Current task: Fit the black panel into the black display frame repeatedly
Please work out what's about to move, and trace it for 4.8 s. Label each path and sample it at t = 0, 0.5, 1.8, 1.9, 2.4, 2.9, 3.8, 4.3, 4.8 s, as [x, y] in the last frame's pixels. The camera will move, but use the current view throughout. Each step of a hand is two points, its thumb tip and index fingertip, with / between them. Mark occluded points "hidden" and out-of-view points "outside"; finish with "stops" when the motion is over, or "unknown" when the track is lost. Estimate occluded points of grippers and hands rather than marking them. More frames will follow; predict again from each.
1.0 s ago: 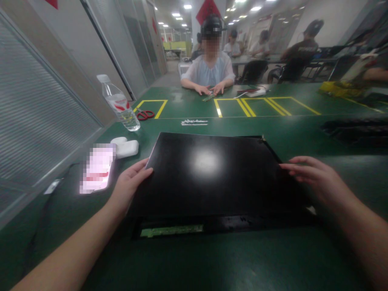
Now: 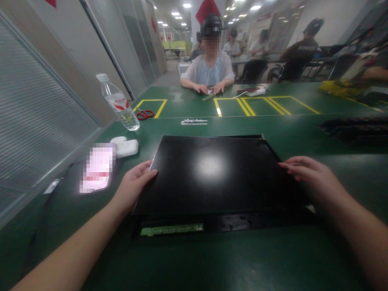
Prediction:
right hand: [284, 166]/[286, 164] [283, 168]/[283, 166] [282, 170]/[280, 169] [281, 170]/[280, 170] [282, 170]/[279, 169] [281, 171]/[279, 170] [282, 171]/[280, 171] [281, 171]/[279, 171] [285, 166]/[280, 167]

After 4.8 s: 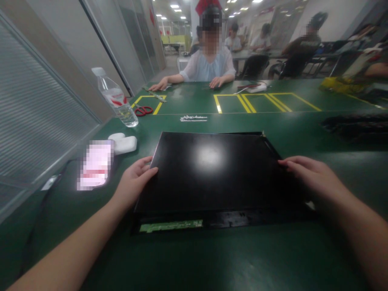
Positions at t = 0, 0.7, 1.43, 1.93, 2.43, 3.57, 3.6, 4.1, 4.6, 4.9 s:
left hand: [163, 169]/[157, 159] [161, 169]/[158, 158] [159, 171]/[159, 158] [159, 173]/[158, 157] [162, 172]/[157, 161] [164, 176]/[160, 166] stops

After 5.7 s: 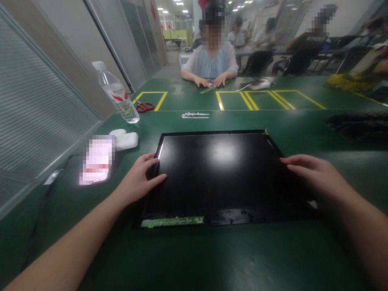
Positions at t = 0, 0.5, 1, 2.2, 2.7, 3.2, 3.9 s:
left hand: [166, 174]/[161, 162] [166, 174]/[163, 159] [169, 179]/[172, 166] [163, 211]/[183, 185] [164, 210]/[183, 188] [164, 210]/[183, 190] [155, 169]/[161, 162]

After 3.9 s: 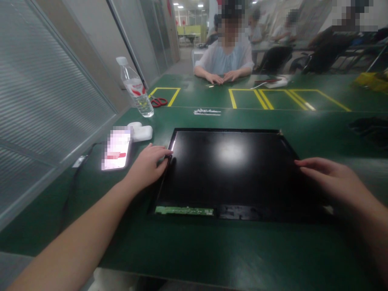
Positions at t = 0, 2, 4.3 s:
left hand: [168, 160]/[173, 155] [169, 158]/[167, 151] [181, 163]/[177, 148]

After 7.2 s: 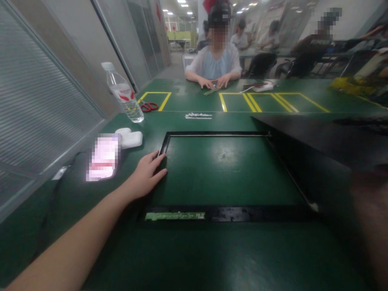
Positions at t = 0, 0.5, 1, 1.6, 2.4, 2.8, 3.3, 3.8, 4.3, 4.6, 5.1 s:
glossy black rectangular panel: hidden [327, 146] [317, 142] [326, 144] [319, 142] [317, 140] [297, 141] [242, 162] [223, 164] [219, 162] [212, 161]
left hand: [166, 169]/[164, 156] [166, 169]/[164, 155] [166, 169]/[165, 156] [166, 169]/[167, 156] [166, 169]/[165, 155] [166, 169]/[163, 154] [158, 157]/[159, 146] [150, 150]/[169, 151] [155, 158]/[160, 146] [152, 158]/[157, 146] [152, 157]/[155, 144]

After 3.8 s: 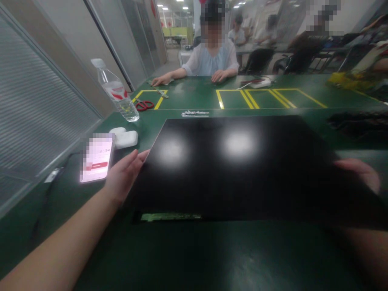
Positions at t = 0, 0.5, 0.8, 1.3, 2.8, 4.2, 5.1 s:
glossy black rectangular panel: [239, 159] [220, 162] [216, 160] [209, 159] [215, 161] stops
left hand: [144, 150]/[165, 150] [150, 158]/[156, 146] [146, 157]/[153, 146] [147, 157]/[151, 143] [164, 165]/[165, 154] stops

